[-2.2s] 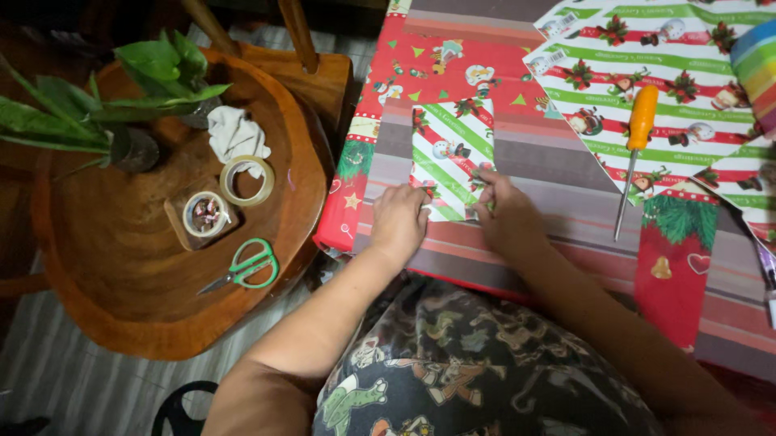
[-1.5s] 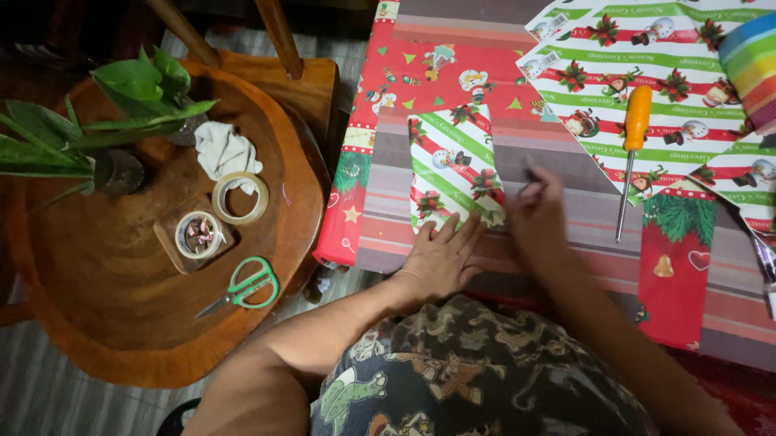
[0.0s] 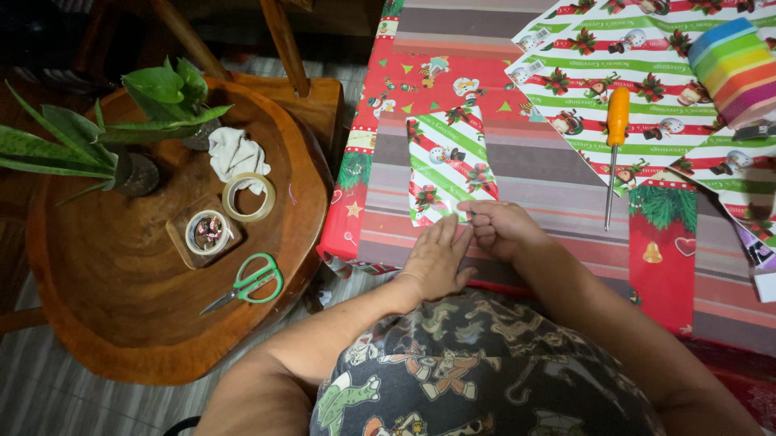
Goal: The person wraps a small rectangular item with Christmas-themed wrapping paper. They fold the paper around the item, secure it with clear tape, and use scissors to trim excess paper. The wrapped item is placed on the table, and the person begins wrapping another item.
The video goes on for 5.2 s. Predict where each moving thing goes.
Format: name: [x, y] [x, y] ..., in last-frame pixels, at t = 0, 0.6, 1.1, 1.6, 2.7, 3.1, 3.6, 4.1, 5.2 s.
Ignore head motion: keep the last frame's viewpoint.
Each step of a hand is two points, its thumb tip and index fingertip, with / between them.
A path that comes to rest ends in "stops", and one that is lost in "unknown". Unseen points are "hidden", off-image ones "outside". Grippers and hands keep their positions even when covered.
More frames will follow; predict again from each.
small package in striped Christmas wrapping paper: [450, 165] [450, 168] [451, 164] [444, 155] [424, 107] [443, 120] [441, 136] [435, 132] [433, 184]
left hand: [474, 271]/[468, 224] [470, 271]/[471, 227] [455, 263]/[454, 223] [444, 223]/[445, 198] [418, 143]/[417, 126] [421, 150]/[426, 134] [408, 98]/[413, 98] [419, 170]/[423, 155] [462, 249]/[469, 237]
right hand: [471, 204]/[460, 206] [472, 208]/[468, 195] [497, 225]/[491, 201] [470, 213]/[467, 202] [461, 62]/[453, 27] [460, 135]/[455, 114] [455, 153]/[451, 128] [460, 123]/[452, 114] [448, 170]/[435, 155]

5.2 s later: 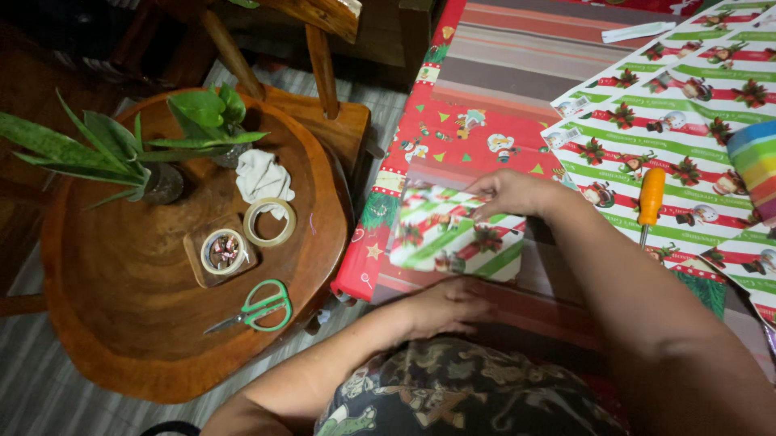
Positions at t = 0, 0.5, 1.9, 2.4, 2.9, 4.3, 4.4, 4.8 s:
small package in striped Christmas wrapping paper: [458, 233] [435, 234] [420, 246] [412, 238] stops
green-handled scissors: [252, 311] [252, 311] [252, 311] [252, 311] [262, 319] [268, 188] [269, 190] [273, 199]
left hand: [484, 306]/[489, 291] [457, 242]/[451, 205] [326, 271]/[314, 257] [228, 289]/[232, 290] [254, 265]/[253, 274] [251, 259]/[248, 261] [253, 267]/[252, 269] [276, 301]/[277, 301]
right hand: [476, 221]/[463, 202] [483, 224]/[479, 189] [396, 253]/[401, 248] [303, 310]/[297, 306] [298, 314]/[287, 306] [289, 203]/[298, 186] [290, 203]/[299, 188] [292, 211]/[305, 198]

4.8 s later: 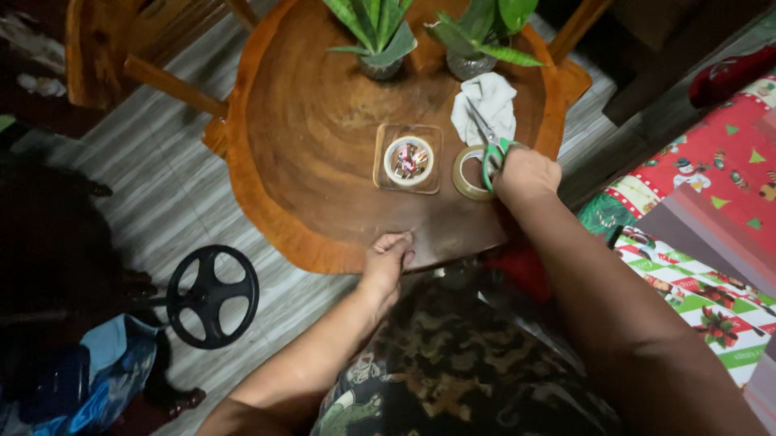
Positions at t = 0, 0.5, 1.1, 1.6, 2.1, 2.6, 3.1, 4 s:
small package in striped Christmas wrapping paper: [701, 300] [701, 300] [701, 300] [701, 300] [701, 300] [701, 300] [701, 300] [661, 315]
green-handled scissors: [489, 145] [486, 206] [443, 298] [436, 287] [430, 291] [412, 263] [429, 247] [429, 247]
roll of clear tape: [478, 172] [467, 192] stops
left hand: [408, 238]/[408, 239] [394, 257]/[398, 254] [395, 249]/[402, 249] [395, 253]/[404, 251] [382, 258]/[390, 253] [351, 221]/[361, 221] [397, 219]/[414, 234] [616, 311]/[621, 283]
right hand: [492, 167]/[510, 161] [465, 216]/[474, 211] [437, 316]/[444, 317] [431, 294]/[442, 309] [427, 306]/[440, 311] [432, 281]/[436, 251] [446, 225]/[446, 223] [738, 344]/[733, 342]

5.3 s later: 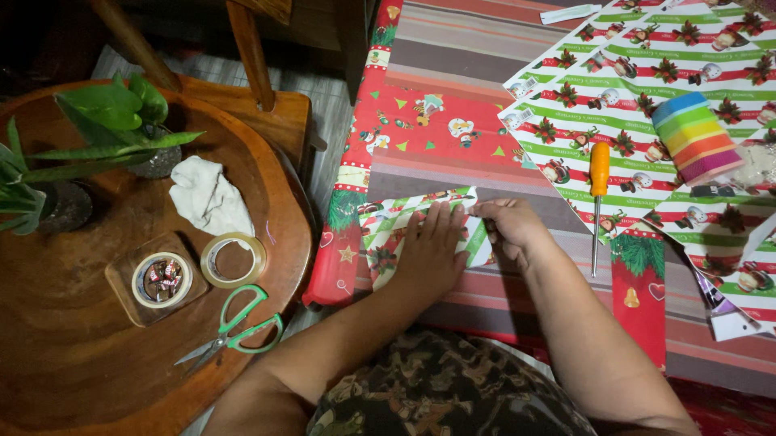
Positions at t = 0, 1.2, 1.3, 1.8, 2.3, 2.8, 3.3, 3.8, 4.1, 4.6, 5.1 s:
small package in striped Christmas wrapping paper: [427, 236] [413, 239] [411, 241] [399, 255] stops
green-handled scissors: [235, 331] [235, 331] [235, 331] [235, 331] [229, 335] [238, 344] [280, 354] [274, 332] [261, 332] [260, 328] [218, 358]
left hand: [466, 255]/[459, 210] [445, 256]/[437, 224] [418, 265]/[411, 229] [268, 336]/[254, 323] [192, 330]/[187, 318] [213, 315]/[213, 303] [224, 306]/[226, 303] [220, 320]/[220, 312] [230, 320]/[224, 310] [233, 321]/[232, 313] [186, 349]/[180, 333]
right hand: [473, 210]/[474, 215] [490, 192]/[491, 198] [487, 176]/[496, 187] [312, 268]/[315, 270] [270, 332]/[251, 320] [274, 330]/[258, 316] [318, 373]/[304, 345] [285, 345]/[293, 339] [273, 339]/[289, 342] [273, 335]/[287, 338] [256, 355]/[262, 337]

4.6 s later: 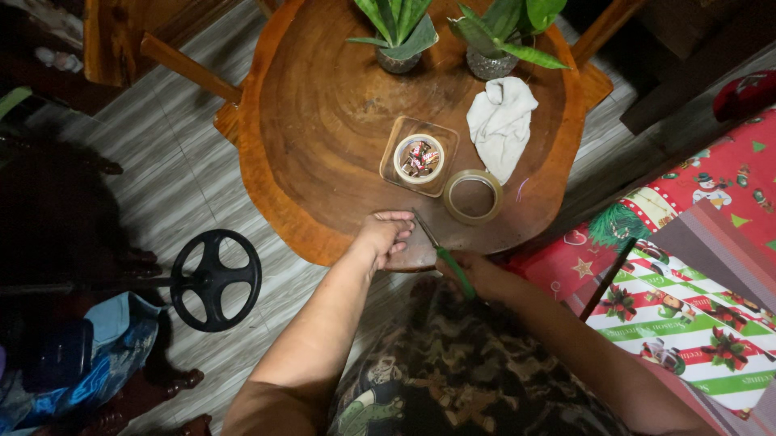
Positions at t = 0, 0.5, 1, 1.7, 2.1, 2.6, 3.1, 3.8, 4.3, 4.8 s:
small package in striped Christmas wrapping paper: [685, 323] [685, 323] [685, 323] [685, 323] [672, 325] [672, 325] [675, 326] [673, 323] [677, 328] [659, 322]
green-handled scissors: [444, 256] [408, 254] [384, 246] stops
left hand: [410, 224]/[413, 217] [378, 221]/[380, 204] [408, 234]/[395, 185] [552, 275]/[560, 256] [667, 376]/[704, 327] [639, 366]/[677, 317] [642, 366]/[665, 324] [632, 363]/[666, 325] [634, 349]/[653, 327] [610, 257]/[580, 241]
right hand: [440, 266]/[441, 275] [423, 273]/[433, 261] [442, 219]/[445, 225] [660, 313]/[654, 317] [731, 314]/[721, 314] [690, 313]/[683, 318] [683, 311]/[688, 329] [676, 311]/[731, 319] [701, 317]/[729, 315] [702, 324]/[747, 327]

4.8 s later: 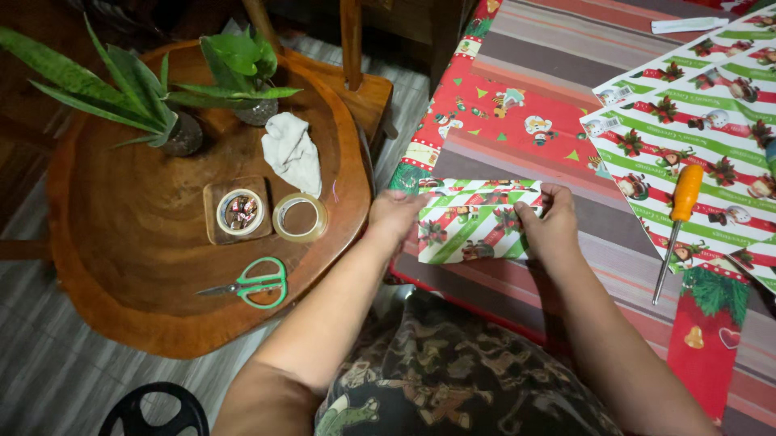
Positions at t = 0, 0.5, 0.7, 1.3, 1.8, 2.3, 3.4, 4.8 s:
small package in striped Christmas wrapping paper: [479, 220] [485, 222] [485, 227] [571, 224] [572, 201] [558, 196] [611, 208] [555, 196]
left hand: [430, 195]/[413, 196] [451, 208]/[403, 172] [442, 211]/[406, 188] [555, 189]/[553, 176] [496, 182]/[490, 133] [495, 157]/[506, 167] [517, 225]/[521, 201] [490, 216]/[493, 199]
right hand: [519, 204]/[546, 188] [515, 209]/[548, 185] [520, 207]/[550, 181] [572, 208]/[571, 156] [594, 190]/[590, 173] [592, 188]/[603, 157] [585, 165]/[572, 134] [645, 52]/[647, 22]

